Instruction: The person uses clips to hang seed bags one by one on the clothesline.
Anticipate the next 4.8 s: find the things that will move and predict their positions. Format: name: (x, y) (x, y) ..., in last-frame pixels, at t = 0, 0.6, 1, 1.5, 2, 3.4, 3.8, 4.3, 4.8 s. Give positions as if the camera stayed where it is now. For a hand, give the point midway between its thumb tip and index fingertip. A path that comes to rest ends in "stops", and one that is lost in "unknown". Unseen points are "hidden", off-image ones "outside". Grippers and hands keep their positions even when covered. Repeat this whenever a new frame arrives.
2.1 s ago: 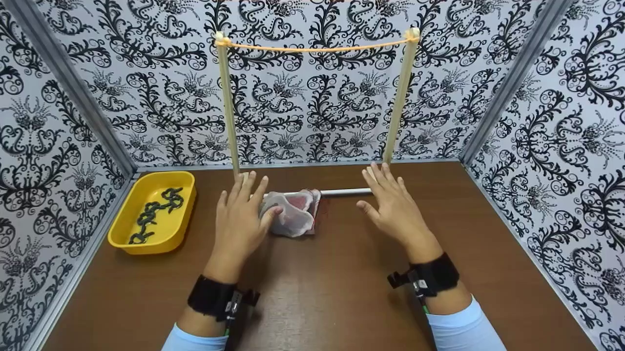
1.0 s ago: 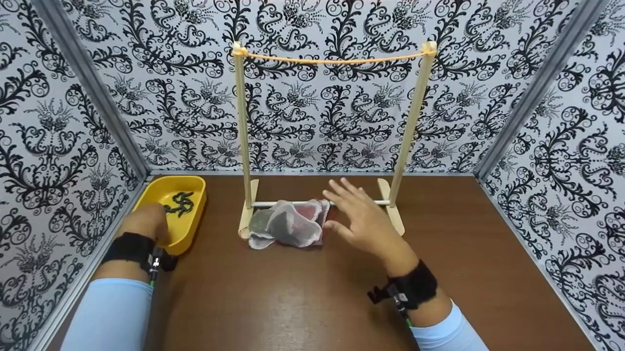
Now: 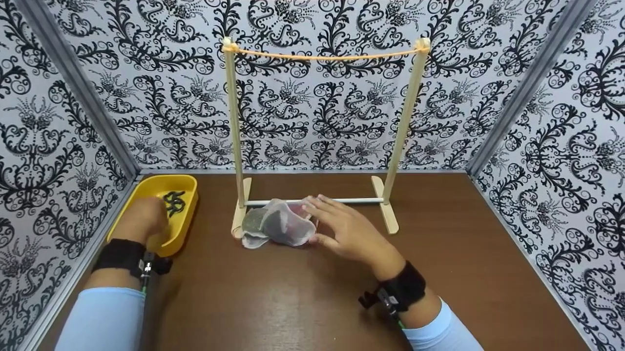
mesh bag of dark gray seeds: (287, 223) (287, 223) (287, 223) (287, 223) (287, 223) (281, 160) (279, 104) (289, 100) (280, 122)
dark green clip: hidden (260, 185) (321, 202) (326, 201) (329, 200) (343, 131) (321, 52) (291, 57) (287, 74)
left hand: (164, 225) (268, 187) (327, 200) (329, 204) (323, 204) (275, 138) (273, 80) (283, 69) (279, 94)
right hand: (310, 224) (341, 200) (343, 197) (333, 203) (336, 203) (352, 130) (330, 48) (295, 49) (305, 68)

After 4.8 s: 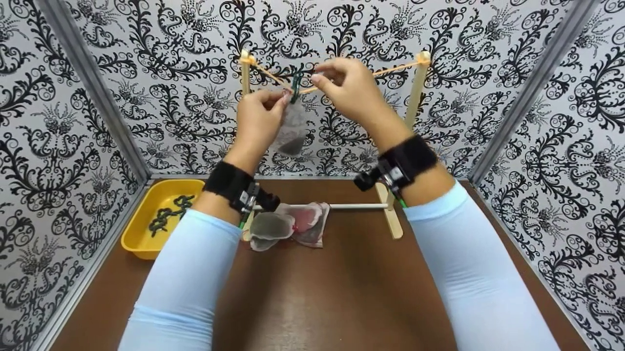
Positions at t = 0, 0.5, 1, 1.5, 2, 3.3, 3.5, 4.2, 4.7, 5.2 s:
mesh bag of green seeds: (271, 226) (271, 226) (271, 226) (271, 226) (271, 226) (271, 226) (271, 226) (271, 226) (271, 226) (292, 222)
dark green clip: hidden hidden hidden hidden hidden (290, 192) (303, 195) (319, 194) (325, 196) (347, 187)
left hand: (289, 103) (256, 143) (180, 219) (167, 239) (172, 235) (297, 196) (308, 199) (320, 199) (321, 201) (292, 216)
right hand: (316, 78) (370, 138) (391, 220) (398, 233) (396, 233) (394, 228) (384, 210) (336, 202) (340, 199) (360, 187)

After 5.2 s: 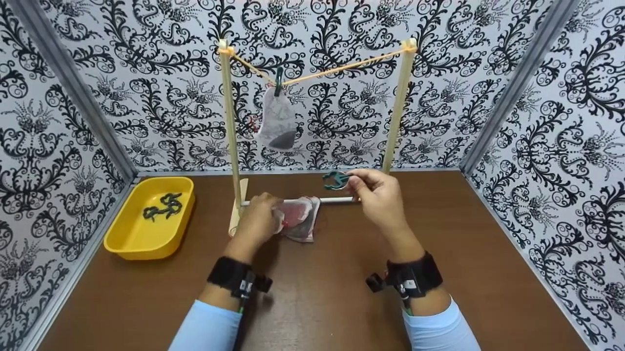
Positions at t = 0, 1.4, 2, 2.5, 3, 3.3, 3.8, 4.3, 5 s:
mesh bag of green seeds: (277, 217) (248, 118) (252, 107) (251, 113) (262, 125) (259, 121) stops
dark green clip: (335, 180) (328, 136) (266, 61) (261, 73) (262, 84) stops
left hand: (282, 211) (245, 100) (253, 79) (253, 84) (257, 108) (239, 123) (171, 204) unknown
right hand: (348, 180) (337, 132) (274, 53) (267, 67) (321, 106) (361, 161) (389, 225) stops

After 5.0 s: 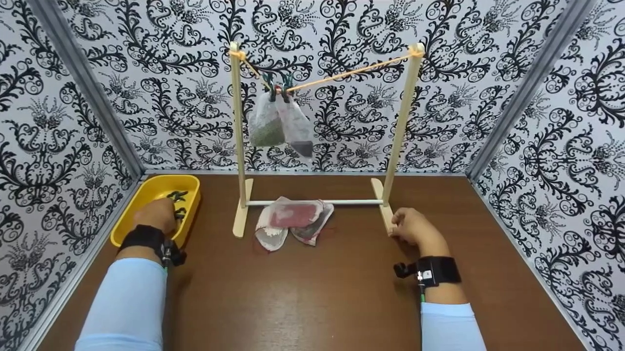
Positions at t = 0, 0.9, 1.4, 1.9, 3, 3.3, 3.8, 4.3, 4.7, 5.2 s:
mesh bag of red seeds: (294, 214) (294, 214) (294, 214) (294, 214) hidden hidden (310, 210) (303, 208) (304, 196) (319, 166)
dark green clip: hidden (196, 173) (273, 184) (298, 195) (327, 201) (336, 198) (347, 193) stops
left hand: (173, 225) (205, 175) (282, 181) (309, 194) (332, 197) (327, 200) (311, 226) (302, 213) (295, 189) (308, 149)
right hand: (394, 232) (393, 233) (393, 233) (395, 231) (332, 203) (342, 195) (355, 188) stops

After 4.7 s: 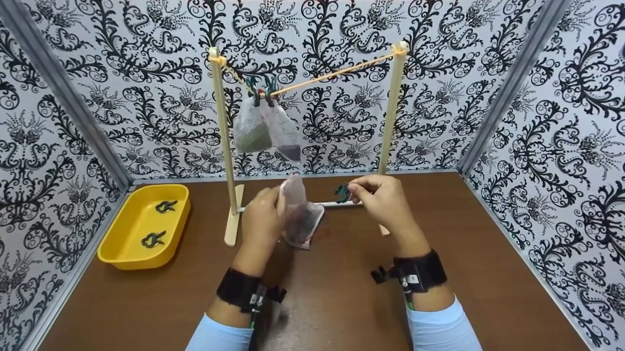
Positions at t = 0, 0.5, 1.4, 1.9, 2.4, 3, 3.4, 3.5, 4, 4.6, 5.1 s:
mesh bag of red seeds: (294, 201) (308, 170) (297, 127) (297, 127) (302, 132) (295, 128) stops
dark green clip: (343, 194) (343, 193) (309, 75) (295, 91) stops
dark green clip: (152, 240) (152, 240) (152, 240) (152, 240) (152, 240) (152, 240) (152, 240) (152, 240) (158, 240) (161, 212) (230, 192)
left hand: (285, 194) (296, 153) (285, 106) (288, 106) (292, 113) (248, 148) (177, 209) (165, 228) (153, 253) (168, 230) (240, 193)
right hand: (350, 189) (350, 189) (314, 72) (294, 84) (303, 92) (365, 182) (384, 220) (386, 223) stops

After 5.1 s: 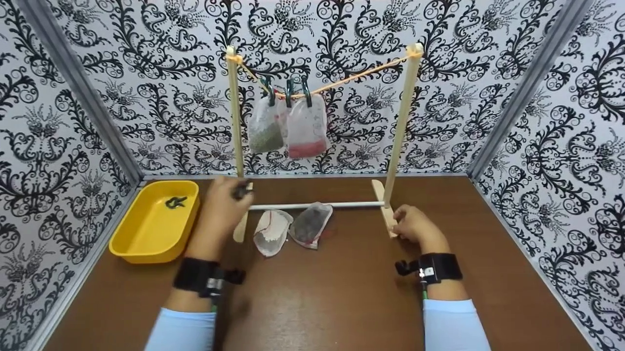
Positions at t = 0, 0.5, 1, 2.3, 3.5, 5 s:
mesh bag of white seeds: (271, 232) (271, 232) (271, 232) hidden (277, 219) (246, 113)
dark green clip: (241, 190) (294, 200) (307, 204) (329, 203) (341, 198) (267, 72)
left hand: (251, 191) (304, 202) (318, 208) (315, 217) (270, 228) (246, 88)
right hand: (395, 229) (397, 228) (367, 202) (337, 203) (349, 197) (280, 62)

